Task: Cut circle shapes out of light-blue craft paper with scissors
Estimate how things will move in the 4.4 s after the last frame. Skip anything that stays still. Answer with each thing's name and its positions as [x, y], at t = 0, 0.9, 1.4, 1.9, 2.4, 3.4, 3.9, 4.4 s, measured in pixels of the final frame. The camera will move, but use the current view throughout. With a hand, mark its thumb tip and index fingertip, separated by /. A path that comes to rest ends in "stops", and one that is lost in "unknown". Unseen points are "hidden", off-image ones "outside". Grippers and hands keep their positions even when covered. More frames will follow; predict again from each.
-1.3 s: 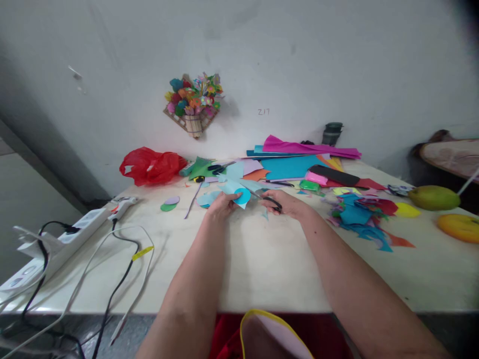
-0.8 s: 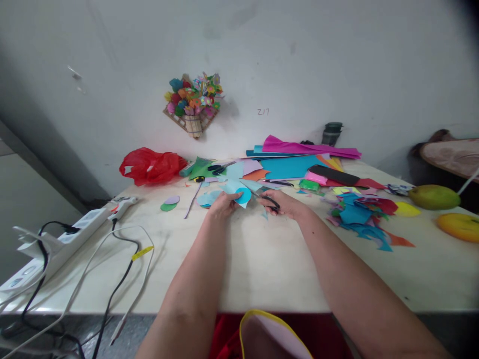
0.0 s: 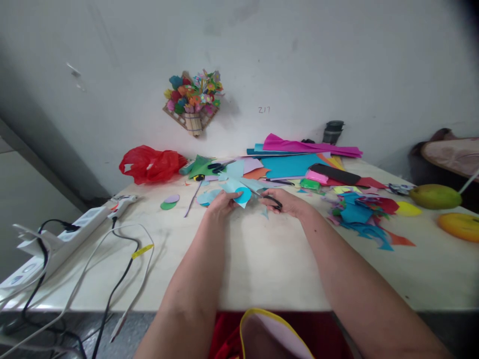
black-handled scissors: [266, 198] [270, 200] [271, 200] [271, 201] [271, 200] [273, 202] [280, 199] [281, 195]
right hand: [258, 200]/[262, 200] [259, 204]/[263, 202] [258, 205]/[263, 202] [260, 204]/[265, 202] [259, 205]/[263, 205] [261, 205]/[269, 205] [274, 200]/[277, 205] [275, 198]/[283, 198]

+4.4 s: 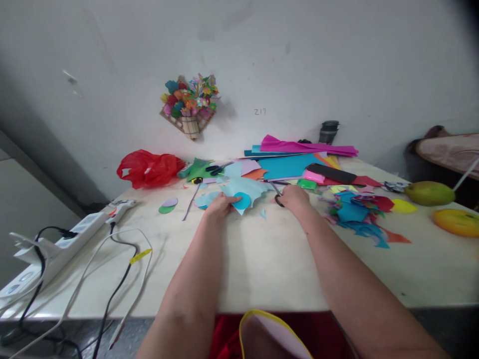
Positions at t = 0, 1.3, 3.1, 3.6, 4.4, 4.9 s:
black-handled scissors: [278, 195] [285, 203] [285, 203] [276, 203] [281, 188] [262, 197]
bright blue circle template: [241, 200] [247, 197] [247, 193] [237, 192] [230, 194] [232, 193]
light-blue craft paper sheet: [244, 189] [243, 189] [242, 181] stops
left hand: [245, 198]/[238, 195] [248, 194]/[246, 191] [253, 186]/[250, 191] [243, 184]/[239, 189] [235, 187]/[229, 191] [239, 186]/[233, 189]
right hand: [273, 199]/[281, 199] [252, 183]/[259, 190] [252, 190]/[257, 192] [267, 186]/[269, 196] [278, 193]/[278, 187] [257, 195]/[261, 202]

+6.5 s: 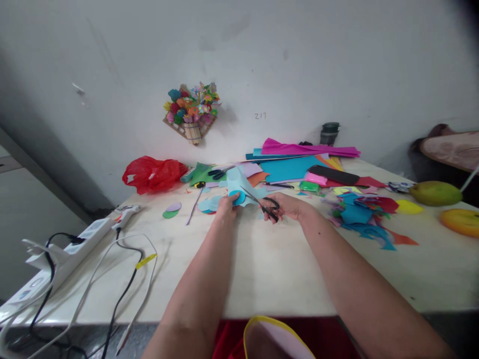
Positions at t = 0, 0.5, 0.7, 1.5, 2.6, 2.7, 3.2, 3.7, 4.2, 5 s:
black-handled scissors: [263, 204] [261, 205] [260, 205] [258, 203] [260, 198] [261, 196] [271, 192] [265, 192] [261, 192] [260, 191]
bright blue circle template: [237, 197] [240, 198] [240, 198] [241, 198] [247, 201] [246, 201] [240, 197] [238, 194] [246, 197] [248, 198]
left hand: [241, 193]/[236, 192] [243, 194]/[239, 192] [243, 194]/[240, 192] [244, 193]/[239, 191] [252, 197]/[247, 197] [252, 196]/[246, 196] [246, 190]/[242, 191] [245, 188]/[242, 189] [253, 191]/[249, 193] [254, 193]/[249, 194]
right hand: [255, 203]/[260, 209] [251, 199]/[258, 207] [247, 200]/[256, 207] [247, 204]/[254, 206] [249, 198]/[256, 200] [250, 196]/[257, 198] [265, 191]/[267, 190] [256, 195]/[259, 193] [250, 199]/[255, 191] [253, 201]/[256, 190]

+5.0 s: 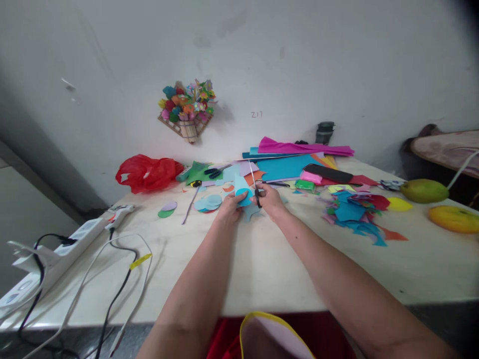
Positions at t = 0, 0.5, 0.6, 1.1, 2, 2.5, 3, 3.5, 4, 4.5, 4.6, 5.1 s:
black-handled scissors: [256, 189] [257, 193] [259, 194] [257, 200] stops
right hand: [250, 199]/[252, 189] [247, 197]/[253, 193] [247, 198]/[253, 197] [246, 202]/[255, 206] [246, 205]/[253, 206] [245, 206]/[253, 205] [245, 206]/[252, 205] [248, 203]/[253, 205] [250, 204]/[256, 206] stops

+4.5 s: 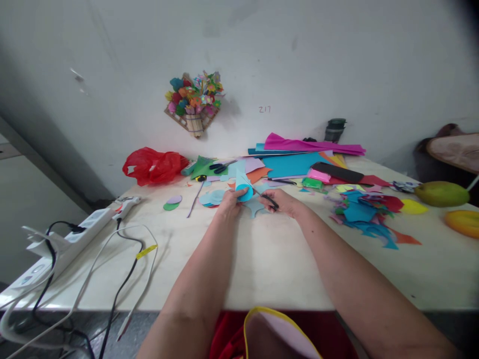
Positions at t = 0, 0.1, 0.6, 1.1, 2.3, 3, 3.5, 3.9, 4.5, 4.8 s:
right hand: [253, 202]/[263, 202] [254, 202]/[263, 203] [255, 202]/[263, 203] [255, 202]/[264, 203] [254, 201]/[264, 204] [255, 203]/[263, 204] [257, 203]/[265, 204] [260, 203]/[265, 206] [263, 204]/[265, 206] [265, 205]/[264, 206]

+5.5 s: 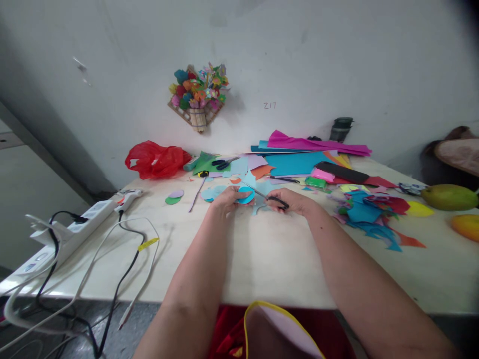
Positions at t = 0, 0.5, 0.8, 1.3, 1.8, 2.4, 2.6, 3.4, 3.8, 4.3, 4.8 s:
bright blue circle template: [246, 195] [245, 196] [245, 196] [246, 196] [239, 190] [251, 195] [259, 199] [257, 188] [256, 187] [257, 189] [253, 189]
light-blue craft paper sheet: [249, 182] [250, 183] [250, 184] [253, 186] [258, 189] [267, 190] [264, 184] [268, 180] [268, 180] [268, 181] [261, 181]
left hand: [256, 193]/[251, 194] [256, 193]/[250, 196] [255, 195]/[249, 198] [256, 198]/[248, 199] [248, 187]/[243, 189] [262, 196]/[255, 193] [270, 202]/[265, 194] [265, 188]/[261, 190] [264, 187]/[260, 188] [265, 188]/[260, 190] [260, 186]/[253, 189]
right hand: [267, 203]/[269, 205] [267, 203]/[268, 205] [267, 204]/[266, 206] [264, 206]/[267, 207] [268, 199]/[276, 202] [271, 202]/[273, 202] [264, 193]/[268, 195] [259, 184]/[268, 189] [258, 184]/[267, 188] [259, 185]/[268, 189] [265, 188]/[267, 192]

